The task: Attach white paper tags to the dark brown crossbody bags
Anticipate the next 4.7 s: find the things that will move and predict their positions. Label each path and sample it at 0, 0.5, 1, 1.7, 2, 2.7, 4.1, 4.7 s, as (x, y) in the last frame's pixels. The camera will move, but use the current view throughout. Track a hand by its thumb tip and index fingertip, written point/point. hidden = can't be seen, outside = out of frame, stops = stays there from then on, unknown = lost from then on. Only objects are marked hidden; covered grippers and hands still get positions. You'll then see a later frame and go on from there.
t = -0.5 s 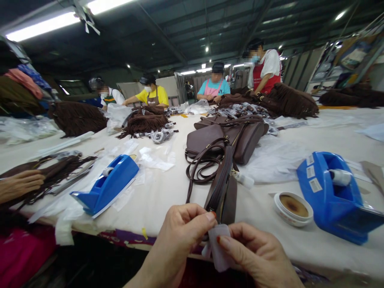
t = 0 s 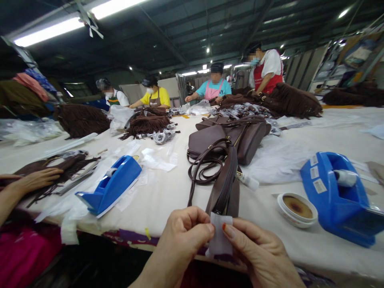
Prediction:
dark brown crossbody bag: (225, 190) (226, 190) (228, 188) (227, 187) (227, 186) (228, 184) (226, 180) (224, 177)
white paper tag: (221, 234) (220, 235) (220, 238) (213, 236) (213, 235) (211, 232) (210, 232) (209, 239)
left hand: (216, 228)/(214, 235) (222, 223)/(216, 236) (224, 222)/(220, 232) (222, 217)/(214, 227) (220, 220)/(216, 227) (221, 225)/(220, 228) (216, 229)/(224, 228) (209, 221)/(212, 235)
right hand: (223, 228)/(214, 226) (225, 227)/(217, 225) (222, 221)/(217, 224) (231, 230)/(214, 223) (226, 221)/(217, 228) (224, 219)/(220, 230) (225, 220)/(218, 231) (221, 211)/(209, 219)

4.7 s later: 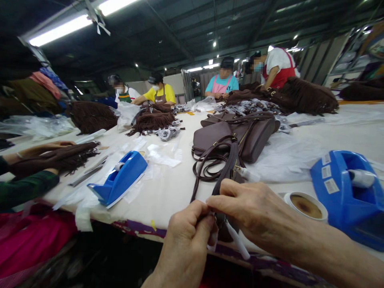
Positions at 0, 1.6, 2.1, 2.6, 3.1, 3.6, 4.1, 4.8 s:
dark brown crossbody bag: (230, 173) hidden hidden (227, 194) (225, 185) (227, 183) (231, 184) (243, 189)
white paper tag: (213, 232) hidden hidden (212, 218) (212, 214) (210, 218) (211, 214) (212, 223)
right hand: (226, 206)/(214, 213) outside outside unknown

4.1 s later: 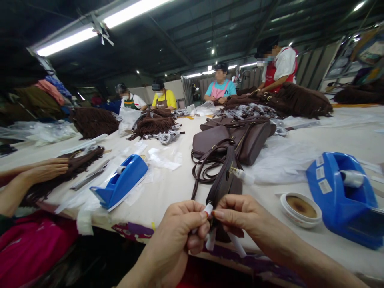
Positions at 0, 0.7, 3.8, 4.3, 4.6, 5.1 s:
dark brown crossbody bag: (227, 184) (238, 188) (220, 205) (220, 186) (225, 190) (225, 192)
white paper tag: (208, 212) (208, 220) (202, 214) (200, 213) (202, 218) (196, 214)
left hand: (210, 216)/(207, 223) (210, 225)/(213, 226) (202, 218)/(210, 226) (202, 218)/(201, 224) (202, 222)/(199, 223) (199, 216)/(195, 222)
right hand: (212, 209)/(222, 220) (207, 214)/(217, 220) (192, 209)/(184, 198) (213, 212)/(208, 220) (217, 219)/(208, 224) (219, 232)/(203, 218)

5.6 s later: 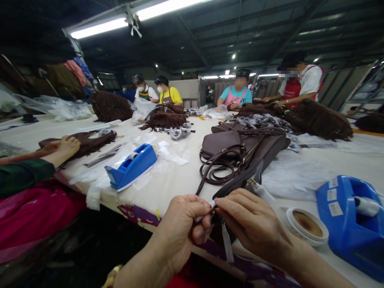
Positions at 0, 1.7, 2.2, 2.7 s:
dark brown crossbody bag: (241, 186) (233, 182) (242, 184) (250, 202)
right hand: (224, 211)/(215, 209) (224, 208)/(213, 199) (227, 212)/(218, 198) (263, 245)/(259, 234)

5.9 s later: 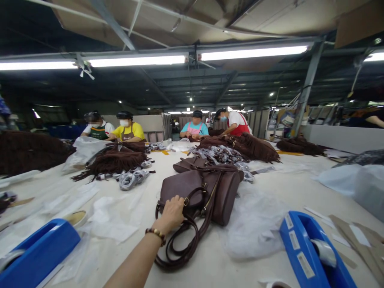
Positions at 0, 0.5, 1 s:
dark brown crossbody bag: (182, 190) (178, 206) outside
left hand: (185, 211)/(183, 207) (169, 190)/(173, 190) (136, 214)/(131, 231)

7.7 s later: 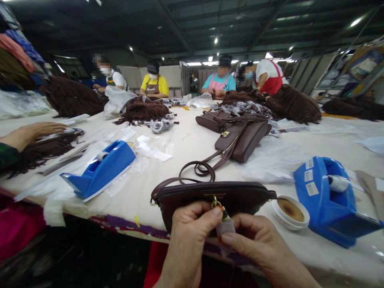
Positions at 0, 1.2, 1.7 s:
white paper tag: (226, 235) (233, 239) (233, 238)
left hand: (223, 205)/(223, 216) (221, 208)/(224, 221) (221, 208)/(222, 224)
right hand: (222, 235)/(225, 242) (228, 226)/(232, 245) (228, 229)/(228, 245)

